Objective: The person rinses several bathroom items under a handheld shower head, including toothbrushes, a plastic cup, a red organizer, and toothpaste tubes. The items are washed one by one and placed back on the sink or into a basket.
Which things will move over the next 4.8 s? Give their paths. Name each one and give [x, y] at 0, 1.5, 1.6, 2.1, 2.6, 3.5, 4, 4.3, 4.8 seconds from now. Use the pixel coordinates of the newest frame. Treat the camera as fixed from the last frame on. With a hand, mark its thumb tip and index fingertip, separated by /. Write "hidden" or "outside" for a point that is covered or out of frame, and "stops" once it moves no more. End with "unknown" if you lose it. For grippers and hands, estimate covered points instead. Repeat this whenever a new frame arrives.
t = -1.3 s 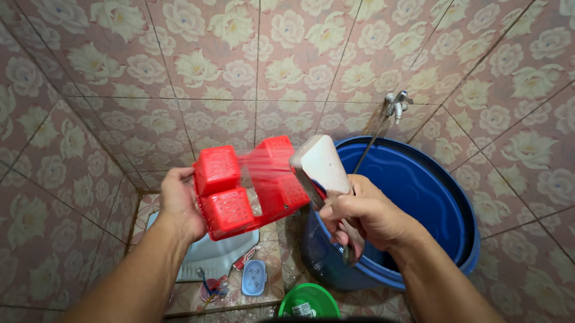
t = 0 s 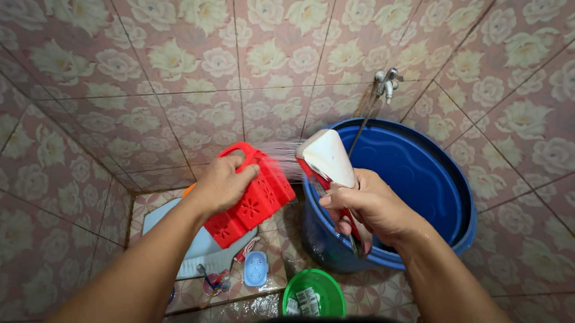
red plastic organizer caddy: [250, 196] [233, 160] [241, 162] [243, 192] [254, 181] [281, 178] [249, 190] [251, 193] [253, 166]
chrome and red handheld shower head: [334, 186] [323, 161] [309, 162] [265, 184] [208, 198] [148, 224] [132, 220] [153, 219] [129, 215]
left hand: [253, 167]/[246, 177] [214, 180]/[213, 170] [218, 187]/[219, 177] [227, 188]/[224, 171] [213, 175]/[210, 193] [164, 186]/[160, 198] [149, 177]/[137, 185] [176, 180]/[169, 186] [147, 171]/[136, 191]
right hand: [326, 202]/[335, 204] [314, 167]/[301, 155] [299, 170]/[300, 169] [243, 189]/[247, 188] [245, 185]/[235, 173] [230, 164]/[246, 149] [238, 154]/[248, 151] [254, 151]/[260, 153] [283, 132]/[276, 135]

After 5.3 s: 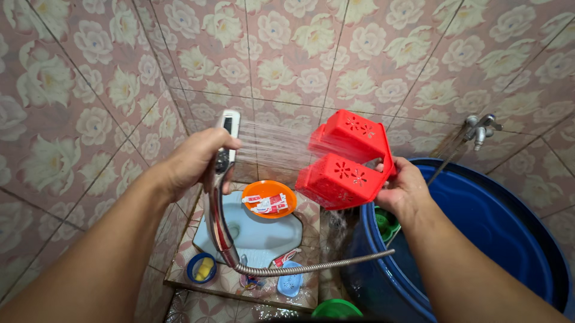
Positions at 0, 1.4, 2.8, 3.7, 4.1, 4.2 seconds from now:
red plastic organizer caddy: [346, 160] [330, 153] [333, 175] [357, 140] [349, 156] [343, 162]
chrome and red handheld shower head: [221, 172] [214, 164] [221, 172] [231, 175] [208, 152] [206, 153]
left hand: [236, 141]/[232, 156] [239, 137]/[231, 139] [246, 146]/[238, 148] [253, 154]/[245, 155] [223, 123]/[217, 125] [221, 123]/[214, 126]
right hand: [387, 161]/[386, 161] [306, 177]/[300, 166] [331, 146]/[358, 118] [395, 151]/[396, 147] [392, 145]/[386, 143] [385, 144]/[373, 135]

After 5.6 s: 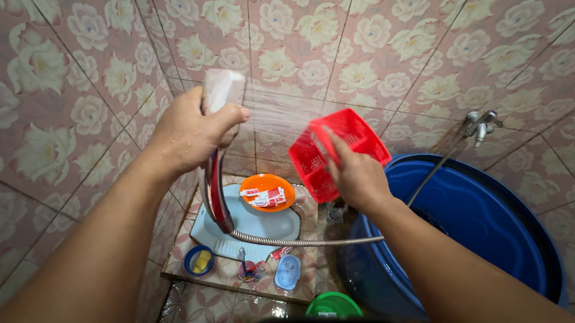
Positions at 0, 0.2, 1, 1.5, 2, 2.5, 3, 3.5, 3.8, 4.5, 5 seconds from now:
red plastic organizer caddy: [337, 151] [339, 156] [343, 125] [322, 156] [330, 157] [302, 198] [282, 214] [311, 176] [313, 180] [376, 199] [341, 266]
chrome and red handheld shower head: [216, 139] [217, 151] [223, 158] [211, 140] [253, 160] [285, 168] [302, 158] [349, 158] [362, 160] [412, 238] [421, 299]
left hand: [245, 112]/[228, 114] [240, 121]/[225, 122] [249, 127]/[242, 132] [233, 106]/[223, 112] [284, 134]/[270, 141] [310, 125]/[295, 150] [318, 121]/[306, 140] [306, 212]/[302, 205] [309, 190]/[304, 186] [340, 183]/[348, 189] [313, 256]/[319, 263]
right hand: [331, 164]/[332, 132] [353, 140]/[354, 131] [371, 140]/[359, 128] [349, 135]/[343, 141] [323, 143]/[325, 134] [339, 130]/[297, 166] [286, 169]/[287, 184] [332, 157]/[324, 166] [351, 181]/[349, 191] [414, 263]/[407, 260] [420, 318]/[411, 313]

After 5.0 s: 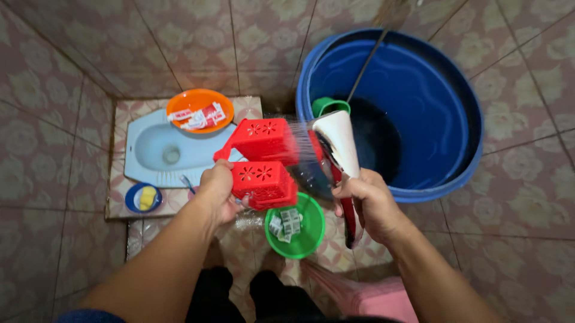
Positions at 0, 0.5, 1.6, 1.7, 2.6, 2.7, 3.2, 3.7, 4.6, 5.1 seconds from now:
red plastic organizer caddy: [261, 163] [214, 174] [253, 132] [261, 137] [251, 160] stops
chrome and red handheld shower head: [341, 170] [312, 188] [293, 172] [289, 169] [276, 172] [276, 175] [272, 179] [270, 178] [281, 164] [294, 149]
red and white toothpaste tube: [210, 160] [210, 160] [210, 160] hidden hidden hidden [240, 182] hidden hidden [248, 144]
left hand: [230, 163]/[240, 167] [218, 182]/[215, 181] [240, 160]/[244, 157] [249, 162]/[252, 159] [242, 179]/[242, 173] [242, 181]/[236, 175] [234, 193]/[233, 191] [234, 195]/[236, 191] [256, 151]/[259, 148] [244, 113]/[260, 124]
right hand: [342, 190]/[334, 187] [311, 209]/[313, 207] [290, 188]/[295, 185] [286, 183]/[290, 182] [275, 181]/[276, 184] [276, 184]/[279, 187] [272, 187]/[279, 191] [270, 188]/[274, 191] [280, 181]/[283, 181] [300, 164]/[298, 165]

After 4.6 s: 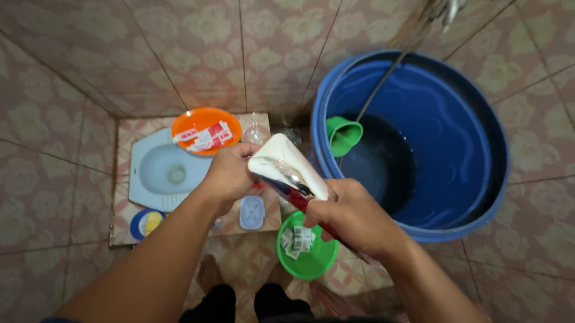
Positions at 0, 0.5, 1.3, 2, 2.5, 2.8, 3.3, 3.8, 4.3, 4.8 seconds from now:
chrome and red handheld shower head: [305, 188] [334, 167] [317, 189] [340, 184] [310, 214] [305, 213] [294, 201] [282, 193] [291, 190] [288, 192]
red and white toothpaste tube: hidden [261, 154] [342, 142] [274, 154] [257, 182] [250, 193] [241, 181] [244, 188] stops
bunch of red and white toothpaste tubes: [212, 136] [212, 136] [212, 136] [212, 136] [212, 136] [212, 136] [212, 136] [212, 136] [212, 136] [222, 149]
left hand: [266, 164]/[271, 160] [254, 109]/[276, 125] [306, 129]/[311, 135] [278, 147]/[271, 159] [288, 186]/[294, 172] [244, 183]/[241, 178] [235, 181]/[229, 174] [244, 194]/[225, 179] [219, 172]/[208, 153] [212, 162]/[207, 141]
right hand: [304, 216]/[308, 215] [343, 194]/[337, 194] [324, 216]/[320, 216] [344, 198]/[324, 193] [313, 238]/[308, 231] [304, 238]/[306, 233] [288, 219]/[294, 216] [281, 206]/[281, 204] [289, 204]/[293, 203] [287, 210]/[294, 203]

